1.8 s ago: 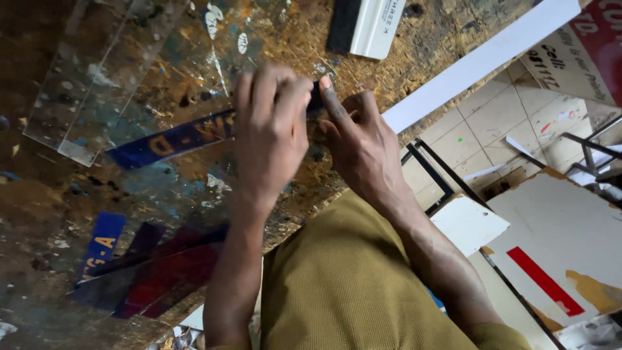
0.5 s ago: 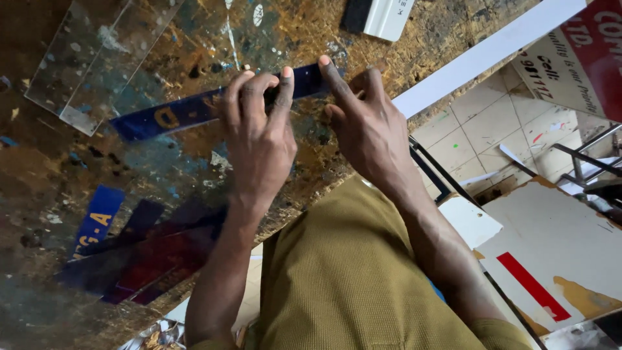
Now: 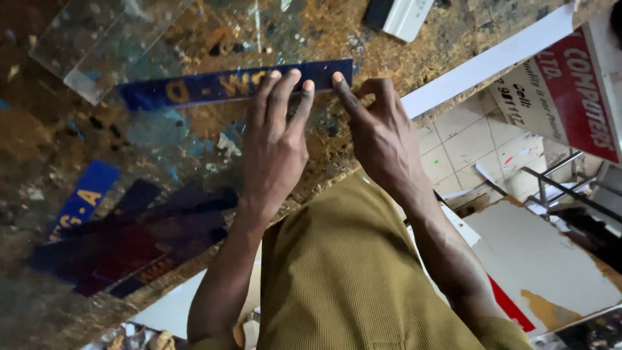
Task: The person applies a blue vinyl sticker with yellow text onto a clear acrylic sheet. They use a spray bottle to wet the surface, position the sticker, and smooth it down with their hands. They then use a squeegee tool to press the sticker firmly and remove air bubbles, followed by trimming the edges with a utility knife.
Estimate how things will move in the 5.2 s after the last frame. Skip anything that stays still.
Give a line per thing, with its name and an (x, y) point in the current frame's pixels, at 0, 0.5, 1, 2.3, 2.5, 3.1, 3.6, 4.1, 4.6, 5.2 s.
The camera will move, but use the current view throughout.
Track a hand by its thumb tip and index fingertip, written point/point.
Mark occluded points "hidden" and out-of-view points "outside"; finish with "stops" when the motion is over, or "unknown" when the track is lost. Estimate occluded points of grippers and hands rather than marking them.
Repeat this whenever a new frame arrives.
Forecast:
blue vinyl sticker with yellow NRW - D text: (236, 85) (236, 85) (239, 85) (236, 86) (238, 85) (232, 97) (228, 103) (228, 89) (232, 89) (234, 89)
left hand: (297, 113)/(309, 83) (292, 119)/(308, 90) (302, 119)/(302, 89) (128, 106)/(126, 120) (126, 108)/(125, 116) (110, 145)/(110, 147) (103, 155)/(104, 159) (114, 121)/(115, 121) (121, 118)/(122, 122) (123, 117)/(121, 117)
right hand: (360, 115)/(338, 76) (367, 119)/(337, 90) (349, 108)/(320, 82) (319, 106)/(293, 76) (318, 105)/(294, 72) (317, 104)/(307, 80) (334, 104)/(315, 70) (334, 105)/(313, 69) (321, 108)/(310, 71) (317, 113)/(307, 70)

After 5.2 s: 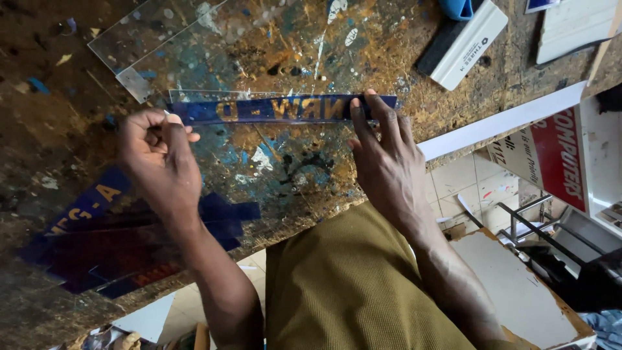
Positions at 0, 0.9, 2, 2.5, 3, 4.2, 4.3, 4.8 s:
left hand: (170, 121)/(169, 122) (169, 115)/(170, 122) (166, 122)/(167, 127) (165, 149)/(157, 150) (168, 128)/(166, 128) (164, 134)/(160, 136) (162, 142)/(159, 147) (167, 128)/(166, 131)
right hand: (354, 142)/(356, 104) (352, 138)/(348, 97) (351, 140)/(359, 98) (373, 139)/(362, 114) (384, 149)/(351, 120) (384, 155)/(346, 122) (384, 155)/(347, 120) (383, 155)/(340, 121)

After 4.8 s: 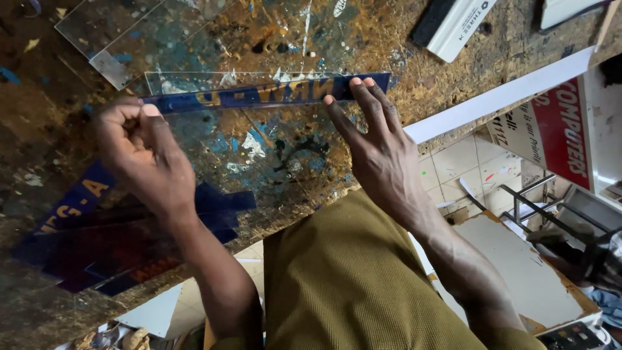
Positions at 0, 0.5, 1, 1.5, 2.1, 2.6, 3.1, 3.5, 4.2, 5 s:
left hand: (145, 112)/(144, 115) (143, 102)/(144, 107) (145, 102)/(146, 105) (140, 100)/(143, 109) (139, 99)/(137, 111) (142, 99)/(142, 109) (143, 98)/(140, 109) (142, 96)/(134, 100) (201, 106)/(165, 79) (337, 144)/(301, 92)
right hand: (379, 134)/(331, 99) (377, 132)/(326, 101) (375, 129)/(324, 100) (359, 124)/(322, 102) (345, 132)/(323, 102) stops

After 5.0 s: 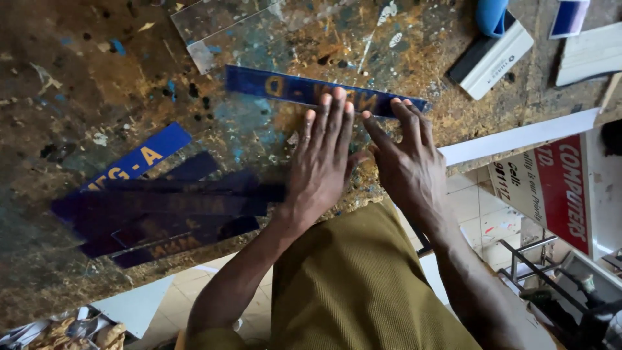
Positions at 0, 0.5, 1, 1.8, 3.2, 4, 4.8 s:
blue vinyl sticker with yellow NRW - D text: (326, 94) (327, 92) (328, 92) (340, 94) (332, 100) (339, 108) (365, 125)
white squeegee with black felt edge: (491, 56) (491, 56) (491, 56) (491, 56) (491, 56) (500, 54) (540, 121)
left hand: (371, 154)/(349, 103) (319, 123)/(278, 72) (314, 119)/(285, 72) (342, 132)/(319, 83) (286, 122)/(248, 79) (398, 148)/(383, 106) (510, 151)/(496, 178)
right hand: (380, 145)/(366, 116) (376, 147)/(369, 113) (304, 146)/(317, 101) (332, 144)/(365, 96) (335, 148)/(364, 105) (457, 71)/(539, 19) (524, 97)/(522, 82)

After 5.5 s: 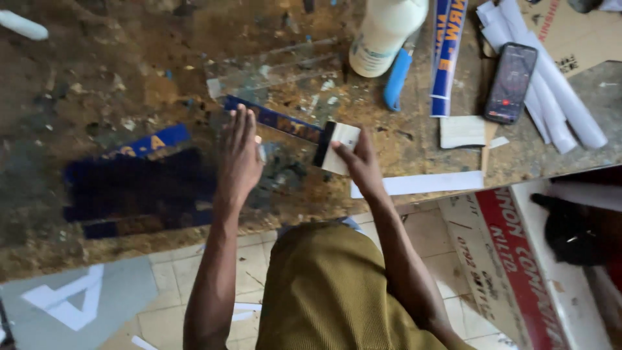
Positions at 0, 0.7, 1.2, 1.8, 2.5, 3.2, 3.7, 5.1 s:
white squeegee with black felt edge: (337, 148) (270, 127) (350, 160) (373, 163) (353, 155) (310, 131) (267, 114) (266, 113)
left hand: (256, 145)/(252, 114) (255, 143)/(253, 113) (259, 142)/(256, 112) (255, 141)/(254, 113) (235, 126)/(231, 107) (219, 120)/(224, 104) (225, 124)/(228, 114) (226, 128)/(232, 112)
right hand: (332, 142)/(343, 128) (263, 123)/(283, 108) (344, 152)/(362, 144) (368, 172)/(382, 160) (347, 146)/(365, 136) (302, 125)/(325, 115) (254, 106)/(282, 93) (258, 101)/(282, 94)

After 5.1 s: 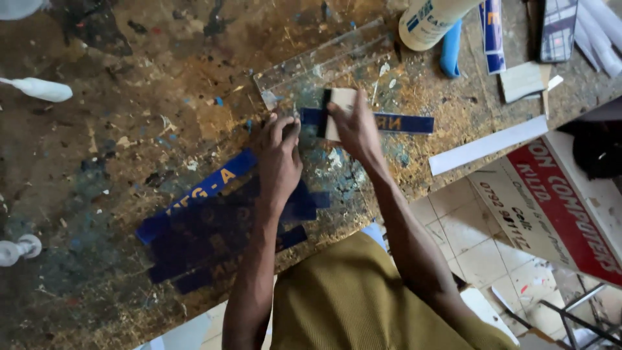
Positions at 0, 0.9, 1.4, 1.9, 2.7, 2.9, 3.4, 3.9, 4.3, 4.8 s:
white squeegee with black felt edge: (339, 115) (328, 113) (367, 165) (409, 139) (330, 117) (341, 118) (492, 152) (470, 168) (505, 240) (552, 285)
left hand: (295, 140)/(299, 122) (298, 142)/(300, 138) (352, 145)/(360, 155) (313, 131)/(308, 101) (317, 148)/(318, 119) (323, 147)/(318, 118) (339, 149)/(323, 116) (461, 183)/(451, 202) (543, 197)/(520, 213) (559, 252)/(543, 232)
right hand: (325, 105)/(343, 91) (323, 102)/(329, 87) (384, 146)/(388, 140) (398, 133)/(417, 127) (321, 115)/(339, 99) (334, 117)/(353, 105) (483, 141)/(496, 140) (478, 159)/(472, 154) (512, 232)/(507, 231) (568, 276)/(550, 277)

